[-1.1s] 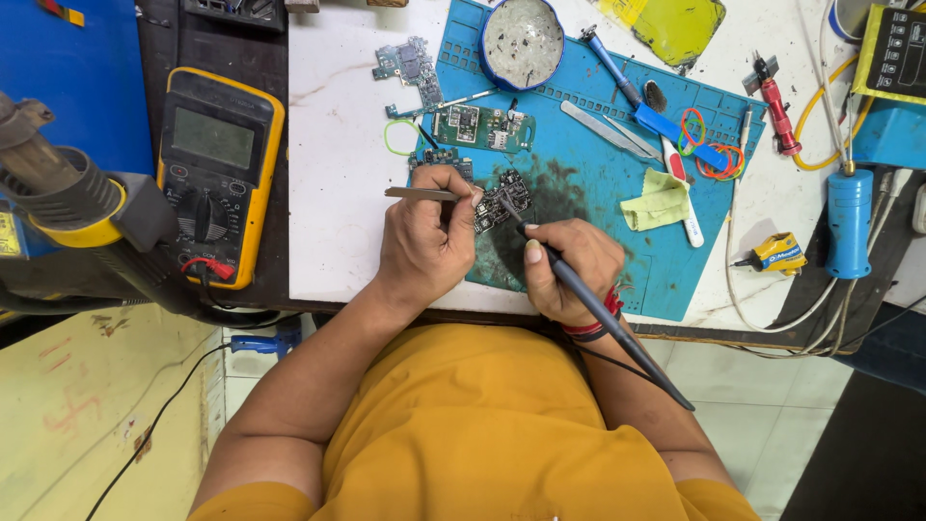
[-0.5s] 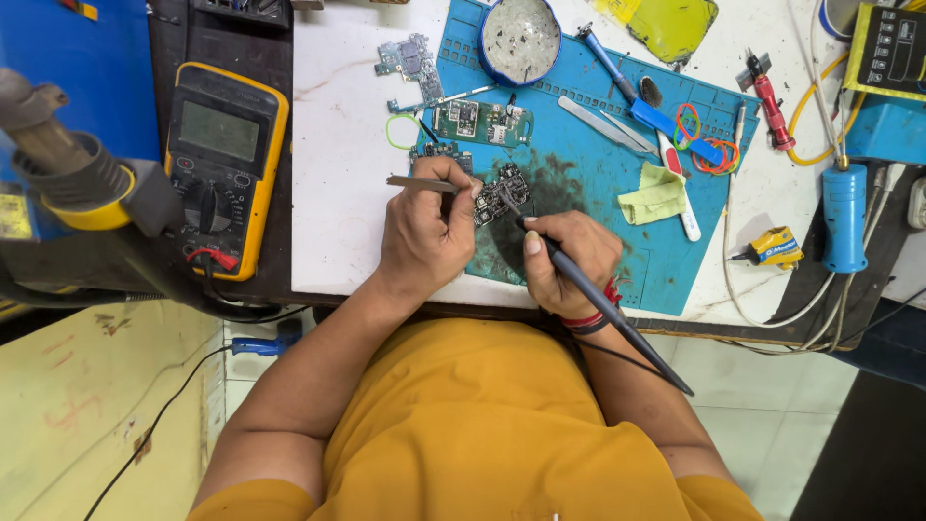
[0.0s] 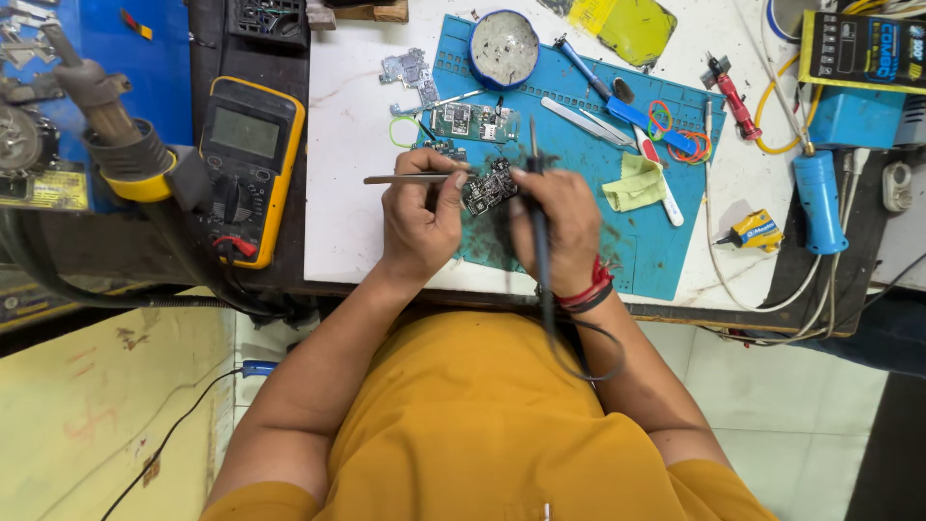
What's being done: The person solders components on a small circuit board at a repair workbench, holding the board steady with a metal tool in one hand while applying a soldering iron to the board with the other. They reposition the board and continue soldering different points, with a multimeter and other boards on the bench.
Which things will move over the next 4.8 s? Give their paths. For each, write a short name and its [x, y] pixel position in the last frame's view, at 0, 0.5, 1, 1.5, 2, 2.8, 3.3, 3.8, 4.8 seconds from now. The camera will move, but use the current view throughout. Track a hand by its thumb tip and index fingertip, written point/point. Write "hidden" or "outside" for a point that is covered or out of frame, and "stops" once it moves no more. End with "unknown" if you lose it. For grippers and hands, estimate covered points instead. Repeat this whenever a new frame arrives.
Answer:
dark-handled soldering iron: [541, 243] [527, 233] [586, 266] [582, 270] stops
flat metal tweezers: [412, 178] [413, 166] [430, 182] [432, 186] stops
left hand: [460, 173]/[451, 167] [461, 166]/[452, 159] [470, 182]/[456, 179] [474, 189]/[458, 183] stops
right hand: [522, 203]/[518, 173] [500, 201]/[525, 170] [535, 217]/[537, 211] [527, 222]/[532, 222] [525, 221]/[530, 222] [526, 225]/[532, 226] stops

